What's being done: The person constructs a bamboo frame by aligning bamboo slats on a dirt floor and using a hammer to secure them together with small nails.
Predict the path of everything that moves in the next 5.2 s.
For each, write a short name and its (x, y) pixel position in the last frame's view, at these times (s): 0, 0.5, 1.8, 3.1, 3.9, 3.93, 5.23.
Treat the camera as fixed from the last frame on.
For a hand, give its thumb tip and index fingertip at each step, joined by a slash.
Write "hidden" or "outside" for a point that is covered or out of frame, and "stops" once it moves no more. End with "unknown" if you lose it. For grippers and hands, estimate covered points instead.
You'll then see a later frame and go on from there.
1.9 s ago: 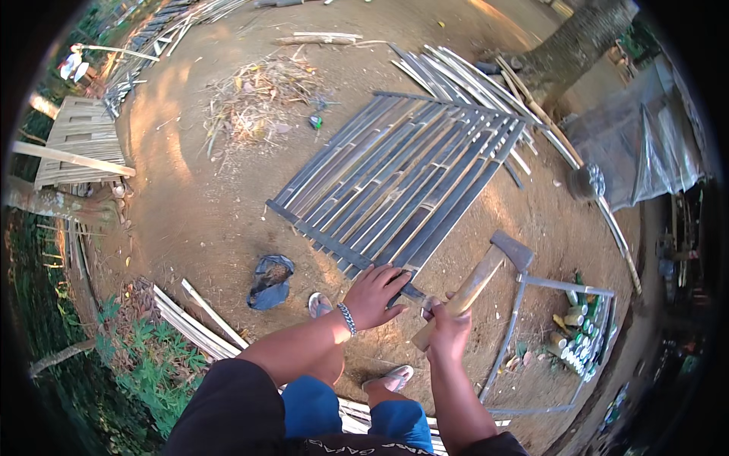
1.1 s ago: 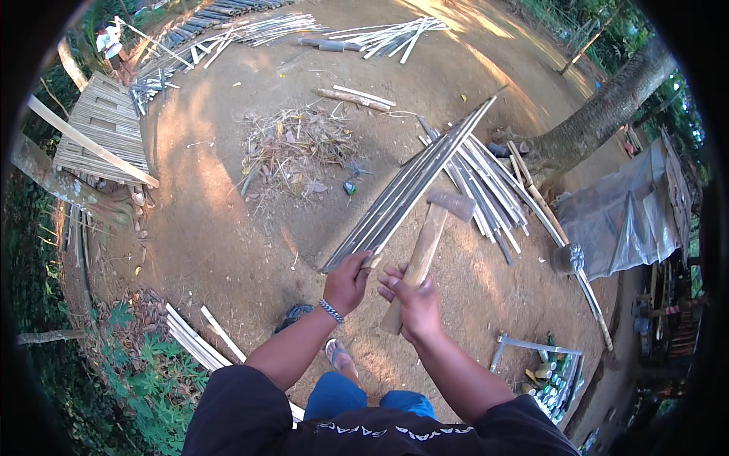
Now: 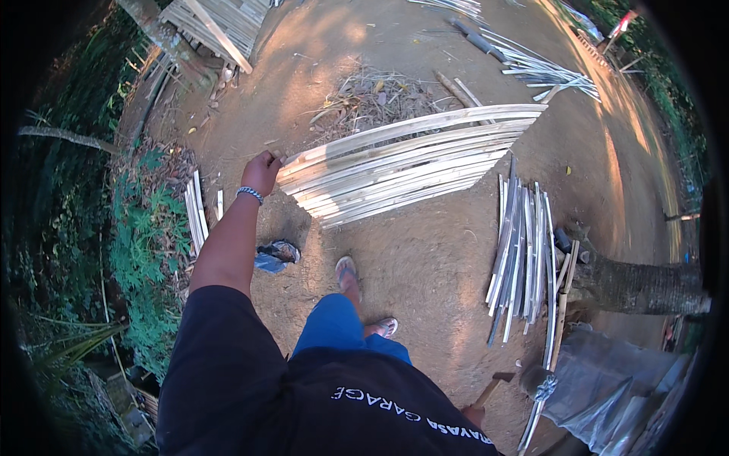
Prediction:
slatted bamboo panel: (408, 163) (401, 158) (456, 154) (447, 149) (465, 161) (461, 159) (487, 172)
wooden-handled hammer: (487, 392) (488, 288) (517, 299) (507, 297) (528, 270) (527, 265) (560, 203)
left hand: (281, 159)/(272, 164) (286, 171)/(280, 173) (378, 147)/(364, 119) (381, 142)/(368, 138) (438, 180)/(435, 173) (440, 182)/(437, 174) (484, 197)/(461, 196)
right hand: (465, 409)/(472, 407) (474, 318)/(477, 311) (513, 322)/(516, 320) (501, 323)/(506, 320) (526, 296)/(529, 293) (528, 293)/(530, 290) (570, 221)/(569, 219)

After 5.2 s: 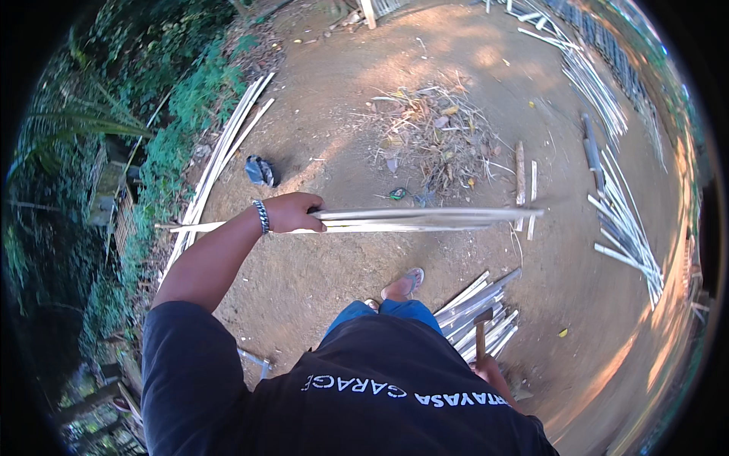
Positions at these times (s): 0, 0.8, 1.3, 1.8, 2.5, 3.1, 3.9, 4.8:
slatted bamboo panel: (364, 220) (272, 236) (286, 229) (315, 226) (309, 248) (315, 241) (355, 191) (334, 234)
wooden-handled hammer: (481, 339) (480, 297) (503, 255) (484, 253) (485, 260) (482, 285) (536, 240) (496, 255)
left hand: (324, 230)/(320, 216) (248, 243)/(246, 240) (248, 208)/(251, 207) (264, 200)/(269, 200) (267, 263)/(273, 260) (281, 260)/(286, 259) (349, 157)/(347, 161) (299, 269)/(298, 269)
right hand: (470, 363)/(474, 361) (490, 322)/(495, 314) (512, 282)/(514, 278) (500, 276)/(504, 269) (498, 279)/(500, 272) (496, 305)/(497, 296) (541, 264)/(543, 260) (508, 272)/(509, 266)

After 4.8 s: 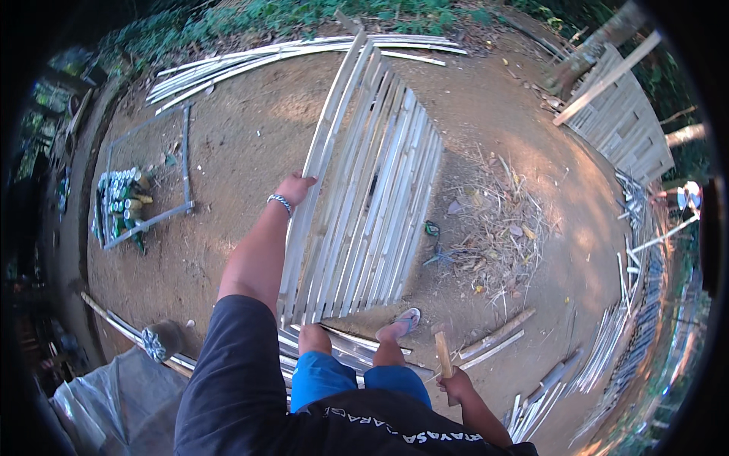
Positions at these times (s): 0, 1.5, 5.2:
slatted bamboo panel: (364, 194) (343, 203) (343, 203)
wooden-handled hammer: (444, 359) (445, 320) (436, 331)
left hand: (316, 179)/(312, 179) (248, 325)/(244, 322) unknown
right hand: (437, 380)/(442, 376) (444, 342)/(447, 338) (444, 357)/(448, 353)

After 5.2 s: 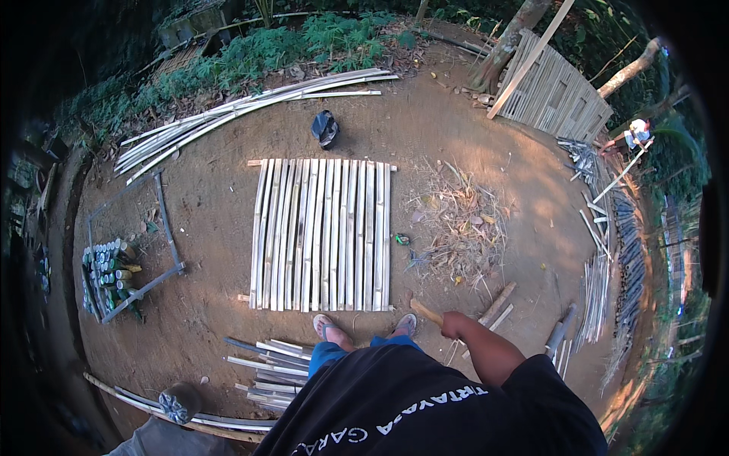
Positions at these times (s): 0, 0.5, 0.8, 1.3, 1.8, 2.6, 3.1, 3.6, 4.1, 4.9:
wooden-handled hammer: (429, 315) (435, 311) (428, 304) (427, 308) (400, 299) (451, 291) (429, 290) (450, 294) (402, 299) (290, 292)
right hand: (444, 334)/(446, 330) (448, 333)/(452, 330) (444, 326)/(446, 324) (442, 328)/(445, 327) (426, 313)/(428, 310) (473, 296)/(473, 293) (451, 296)/(448, 290) (470, 300)/(471, 292) (425, 304)/(423, 296) (304, 298)/(302, 291)

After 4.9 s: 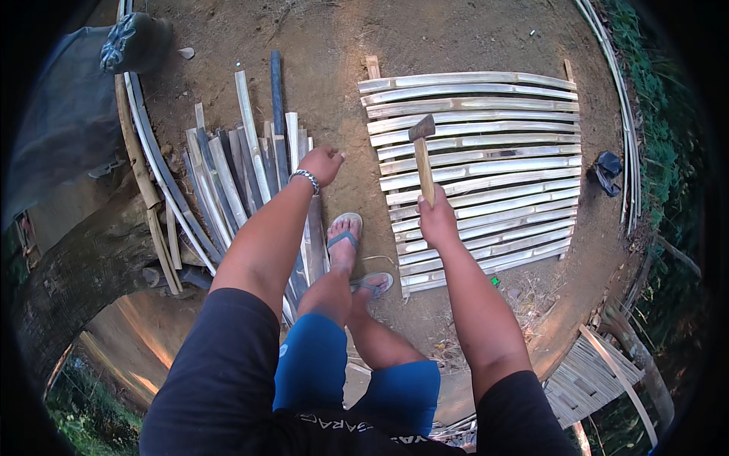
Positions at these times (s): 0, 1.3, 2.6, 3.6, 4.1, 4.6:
wooden-handled hammer: (424, 166) (413, 99) (398, 82) (403, 105) (415, 118) (415, 114)
right hand: (422, 198)/(429, 188) (410, 129)/(419, 116) (410, 112)/(414, 99) (414, 127)/(421, 119) (417, 145)/(427, 141) (419, 143)/(429, 138)

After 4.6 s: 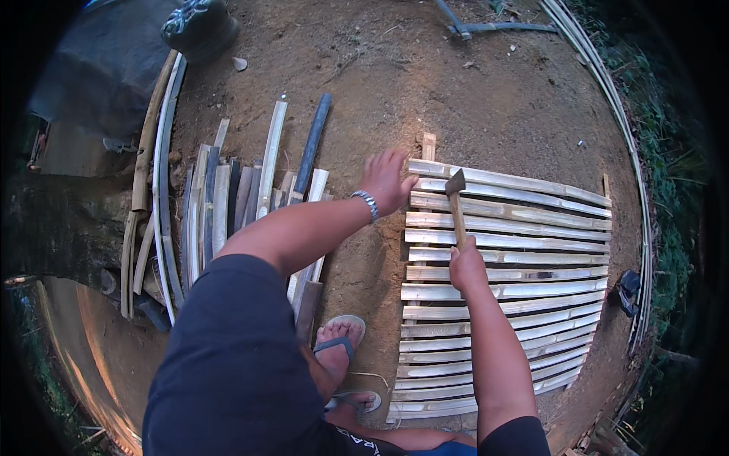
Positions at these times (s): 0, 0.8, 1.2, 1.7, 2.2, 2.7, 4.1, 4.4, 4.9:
wooden-handled hammer: (457, 214) (486, 311) (487, 308) (486, 306) (489, 305) (480, 301) (484, 301) (482, 299) (484, 292)
bunch of short loose bamboo slats: (245, 211) (240, 259) (246, 269) (239, 274) (234, 278) (224, 268) stops
left hand: (412, 177)/(402, 152) (327, 323)/(333, 305) (283, 320)/(289, 307) (315, 337)/(323, 319) (259, 336)/(268, 317) (275, 348)/(277, 326) (197, 373)/(222, 375) (200, 387)/(225, 388) (209, 382)/(233, 380)
right hand: (454, 249)/(466, 245) (463, 315)/(470, 315) (461, 313)/(464, 314) (462, 313)/(466, 313) (465, 312)/(469, 310) (455, 309)/(469, 306) (457, 306)/(458, 310) (460, 302)/(458, 306) (456, 302)/(465, 298)

